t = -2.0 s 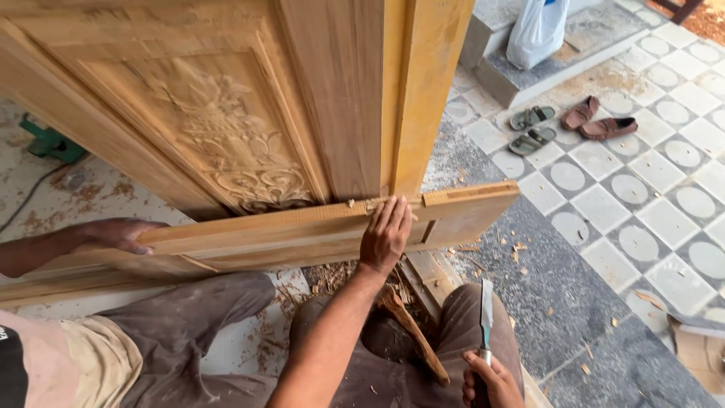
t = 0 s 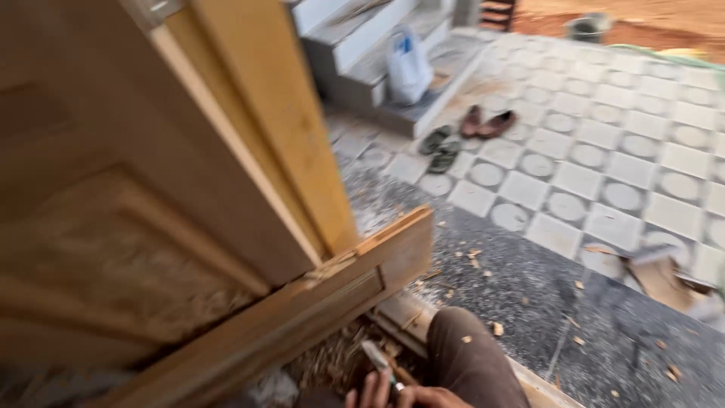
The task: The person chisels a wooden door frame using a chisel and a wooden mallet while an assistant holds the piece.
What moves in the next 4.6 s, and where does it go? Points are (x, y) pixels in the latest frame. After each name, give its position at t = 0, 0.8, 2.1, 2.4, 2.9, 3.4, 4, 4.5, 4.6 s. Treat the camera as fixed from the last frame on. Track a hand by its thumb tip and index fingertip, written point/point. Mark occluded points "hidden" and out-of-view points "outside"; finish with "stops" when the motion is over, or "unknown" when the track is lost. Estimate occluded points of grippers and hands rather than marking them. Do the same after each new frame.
wood-handled chisel: (391, 379) outside (323, 351) (328, 355) (299, 358) (338, 268) (345, 259) (349, 253) (355, 247)
wooden mallet: (397, 387) (397, 387) (397, 387) (399, 381) (446, 393) (468, 368) (506, 358) (526, 356) (527, 351)
narrow wooden door panel: (294, 317) (283, 339) (281, 345) (291, 341) (290, 354) stops
left hand: (402, 383)/(402, 372) outside (329, 351)/(289, 324) (334, 359)/(297, 327) (320, 332)/(306, 311) (344, 246)/(337, 225) (357, 233)/(348, 229) (365, 227)/(357, 229) (374, 229)/(364, 225)
right hand: (413, 400)/(409, 406) (393, 280)/(392, 252) (407, 306)/(395, 282) (399, 390)/(402, 379) outside/(477, 407) outside/(496, 406) outside/(508, 398) outside/(519, 407) outside/(519, 403)

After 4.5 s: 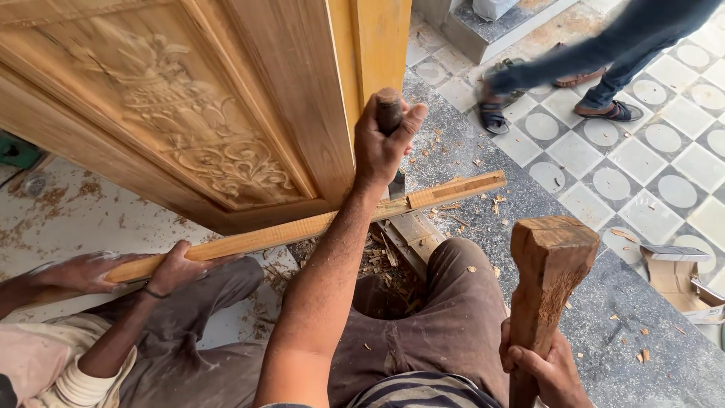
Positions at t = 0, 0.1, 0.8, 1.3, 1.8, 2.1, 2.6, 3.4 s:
wood-handled chisel: (392, 138) (401, 133) (420, 136) (404, 133) (387, 128) (394, 137) (431, 127) (425, 130)
wooden mallet: (543, 295) (546, 291) (650, 221) (480, 145) (556, 138) (590, 151) (604, 132) (533, 79)
left hand: (421, 111)/(407, 114) (431, 116)/(417, 111) (450, 129)/(434, 120) (448, 142)/(439, 137) (421, 122)/(408, 124) (424, 121)/(409, 128) (460, 126)/(442, 125) (455, 131)/(441, 125)
right hand: (514, 349)/(508, 335) (515, 347)/(509, 332) (583, 291)/(619, 205) (517, 207)/(537, 139) (545, 231)/(581, 149) (559, 241)/(601, 162) (560, 231)/(602, 169) (525, 179)/(561, 101)

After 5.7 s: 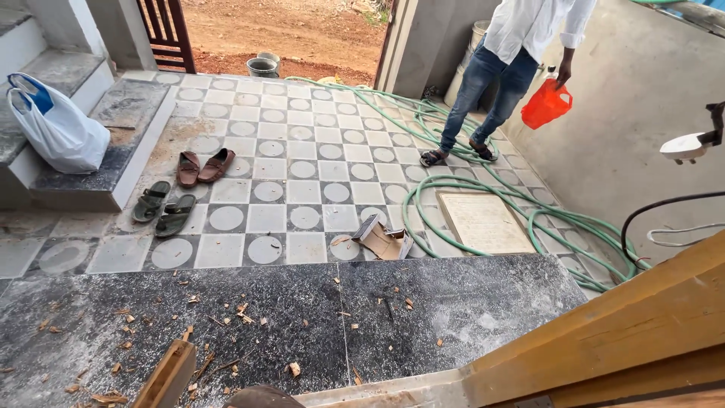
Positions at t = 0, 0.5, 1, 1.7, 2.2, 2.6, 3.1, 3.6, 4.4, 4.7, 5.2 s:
wooden mallet: hidden hidden outside outside outside outside outside (236, 374) outside outside outside

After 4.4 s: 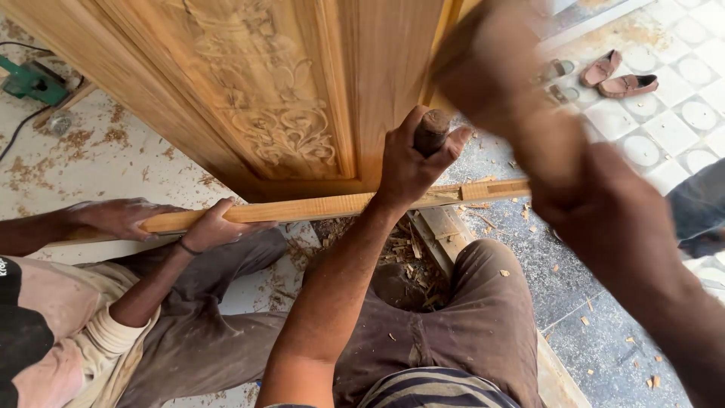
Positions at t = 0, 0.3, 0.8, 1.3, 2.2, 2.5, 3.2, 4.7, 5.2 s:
wood-handled chisel: (429, 136) (419, 132) (445, 125) (454, 121) (431, 165) (446, 111) (454, 112) (477, 104) (487, 98)
wooden mallet: (521, 102) (526, 119) (614, 111) (633, 95) (516, 117) (629, 103) (656, 109) (653, 106) (646, 106)
left hand: (462, 141)/(442, 138) (455, 129)/(436, 127) (483, 123)/(467, 119) (490, 122)/(467, 121) (472, 140)/(468, 142) (486, 97)/(462, 111) (496, 99)/(475, 104) (522, 95)/(494, 103) (530, 94)/(499, 103)
right hand: (534, 195)/(568, 113) (550, 216)/(581, 128) (573, 223)/(635, 129) (580, 209)/(648, 115) (561, 208)/(584, 124) (599, 210)/(656, 129) (616, 214)/(676, 137) (619, 210)/(679, 132) (618, 212)/(678, 130)

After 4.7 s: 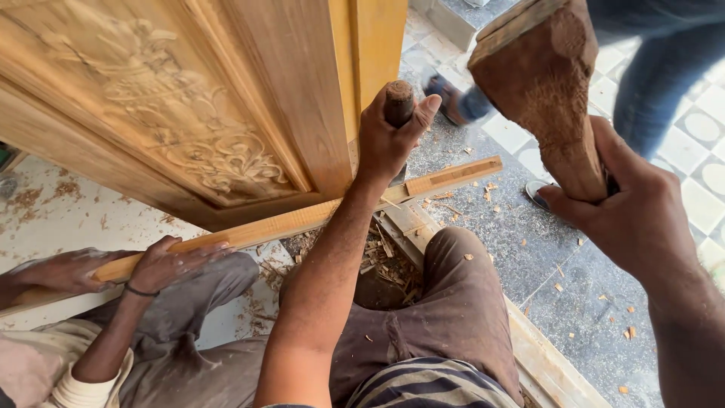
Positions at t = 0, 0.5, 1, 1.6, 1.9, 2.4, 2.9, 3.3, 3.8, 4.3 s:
wood-handled chisel: (398, 116) (407, 108) (413, 107) (413, 124) (415, 118) (425, 134) (411, 139) (378, 121) (385, 121) (401, 123)
wooden mallet: (549, 96) (546, 96) (546, 99) (484, 99) (565, 74) (471, 101) (500, 99) (542, 94) (545, 82) (489, 69)
left hand: (434, 103)/(416, 111) (444, 99)/(422, 110) (449, 101)/(427, 112) (451, 111)/(427, 118) (447, 116)/(429, 120) (465, 126)/(448, 121) (449, 124)/(437, 126) (414, 100)/(392, 117) (418, 112)/(402, 118) (435, 121)/(416, 124)
right hand: (542, 198)/(576, 117) (542, 199)/(577, 115) (546, 196)/(581, 117) (538, 169)/(559, 94) (530, 137)/(591, 48) (535, 169)/(534, 107) (531, 182)/(543, 104) (543, 190)/(569, 113) (542, 181)/(573, 103) (509, 145)/(534, 63)

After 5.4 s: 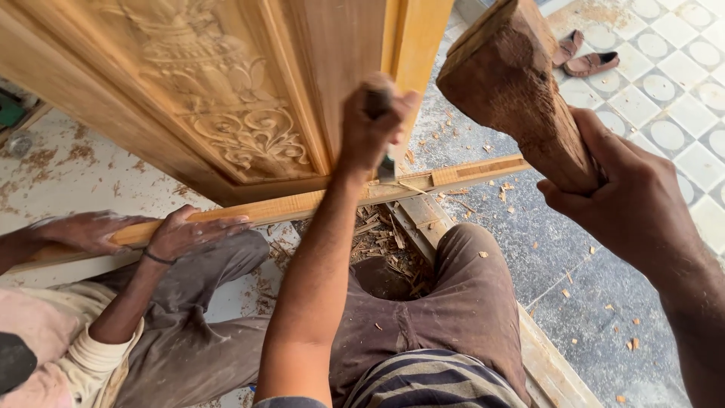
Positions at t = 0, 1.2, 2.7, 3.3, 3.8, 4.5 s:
wood-handled chisel: (382, 122) (412, 123) (402, 115) (391, 137) (371, 133) (313, 218)
wooden mallet: (523, 102) (472, 95) (552, 76) (444, 103) (490, 110) (407, 260)
left hand: (414, 98)/(400, 105) (447, 124)/(441, 110) (434, 120)/(420, 118) (429, 132)/(423, 126) (410, 125)/(392, 135) (344, 212)/(332, 215)
right hand: (542, 191)/(562, 113) (522, 167)/(525, 107) (519, 150)/(558, 76) (511, 174)/(509, 104) (507, 208)/(526, 138) (407, 268)/(406, 261)

